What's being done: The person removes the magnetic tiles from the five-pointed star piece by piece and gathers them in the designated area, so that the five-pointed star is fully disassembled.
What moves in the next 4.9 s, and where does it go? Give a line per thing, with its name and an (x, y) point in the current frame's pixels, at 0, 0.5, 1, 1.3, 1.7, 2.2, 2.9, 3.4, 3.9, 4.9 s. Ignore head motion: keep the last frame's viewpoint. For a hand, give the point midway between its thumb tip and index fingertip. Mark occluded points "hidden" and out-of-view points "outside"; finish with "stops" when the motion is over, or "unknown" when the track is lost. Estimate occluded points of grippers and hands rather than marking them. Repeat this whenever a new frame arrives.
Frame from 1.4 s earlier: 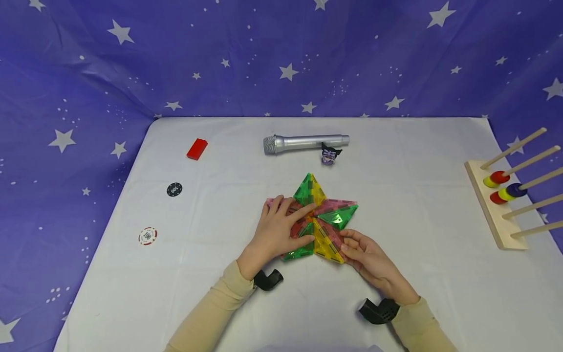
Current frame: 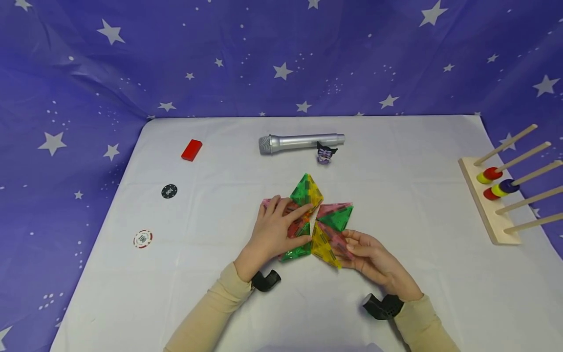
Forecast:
pink triangular magnetic tile: (336, 241) (335, 238) (334, 237) (383, 200) (431, 184) stops
yellow triangular magnetic tile: (323, 249) (324, 245) (323, 246) (323, 246) (323, 246) (323, 246) (321, 245) (321, 249) (322, 253) (400, 184)
right hand: (343, 242) (339, 237) (341, 236) (393, 207) (438, 185) (441, 190) (327, 253) (320, 252) (325, 250) (404, 181)

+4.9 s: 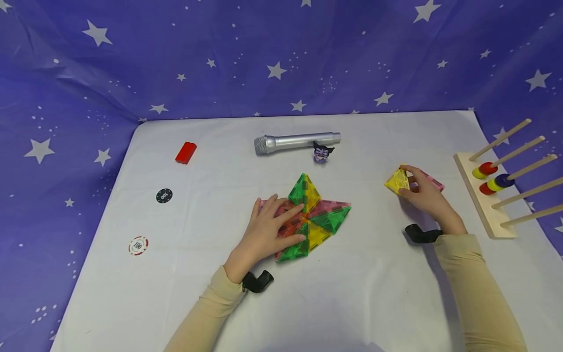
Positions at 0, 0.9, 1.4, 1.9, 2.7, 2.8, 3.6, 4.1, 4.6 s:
small yellow triangular magnetic tile: (317, 234) (317, 234) (313, 234) (313, 233) (313, 235) (313, 235) (325, 243) (357, 180) (355, 179)
right hand: (401, 178) (321, 230) (310, 234) (312, 235) (310, 235) (310, 234) (327, 232) (363, 177) (358, 179)

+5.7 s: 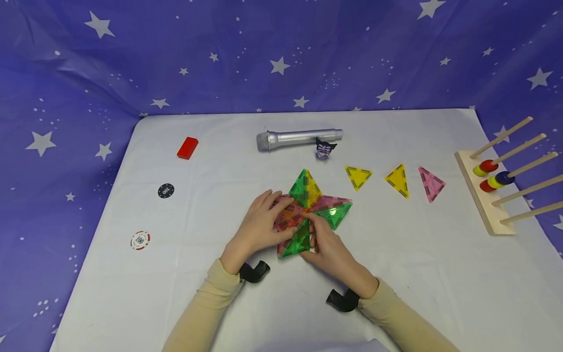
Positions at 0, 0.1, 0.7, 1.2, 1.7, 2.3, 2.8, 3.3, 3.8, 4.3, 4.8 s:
green triangular magnetic tile: (299, 242) (299, 242) (311, 242) (413, 215) (448, 226) stops
right hand: (301, 235) (301, 235) (315, 241) (417, 218) (457, 228) (380, 218) (299, 238) (298, 237) (293, 236) (289, 235) (284, 244)

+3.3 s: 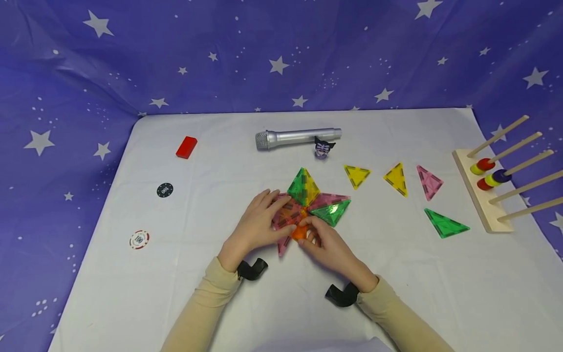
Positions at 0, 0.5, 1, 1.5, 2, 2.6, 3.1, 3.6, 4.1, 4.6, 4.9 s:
pink triangular magnetic tile: (284, 237) (285, 235) (283, 235) (286, 236) (291, 235) (332, 234) (403, 222) stops
orange triangular magnetic tile: (300, 232) (299, 231) (299, 224) (299, 224) (299, 224) (299, 224) (299, 224) (299, 224) (299, 225) (304, 228) (354, 210)
right hand: (298, 235) (292, 235) (288, 234) (284, 243) (294, 244) (332, 236) (401, 223) (376, 223) (302, 235) (308, 232) (359, 214)

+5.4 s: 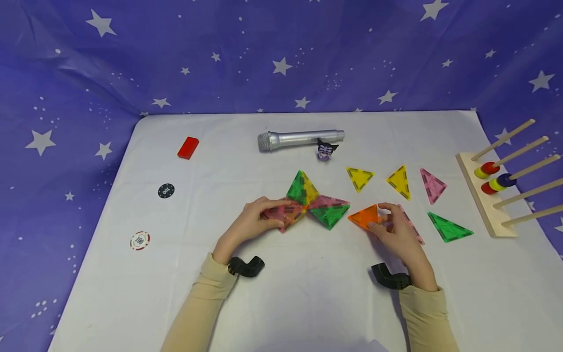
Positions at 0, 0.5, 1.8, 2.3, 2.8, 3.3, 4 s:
pink triangular magnetic tile: (283, 215) (281, 215) (275, 219) (265, 185) stops
left hand: (285, 215) (280, 211) (268, 214) (249, 183) (254, 186) (275, 203) (274, 205)
right hand: (373, 216) (368, 215) (300, 209) stops

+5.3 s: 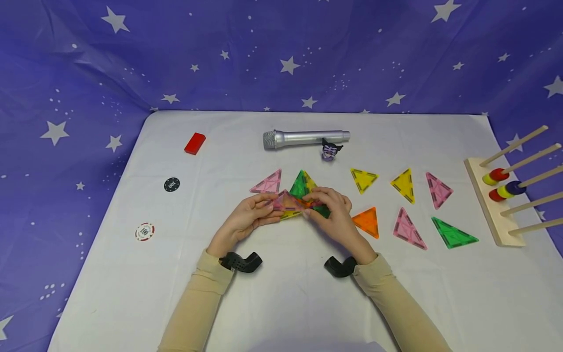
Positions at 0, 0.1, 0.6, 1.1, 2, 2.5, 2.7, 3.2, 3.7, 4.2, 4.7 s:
pink triangular magnetic tile: (287, 201) (287, 201) (288, 202) (271, 185) (236, 183) stops
small yellow triangular magnetic tile: (290, 214) (290, 214) (290, 214) (290, 214) (290, 214) (290, 214) (293, 210) (292, 209) (290, 202) (284, 198) (213, 178)
left hand: (273, 203) (273, 203) (275, 205) (256, 191) (232, 187) (269, 204) (290, 213) (288, 207) (286, 202) (278, 199) (210, 178)

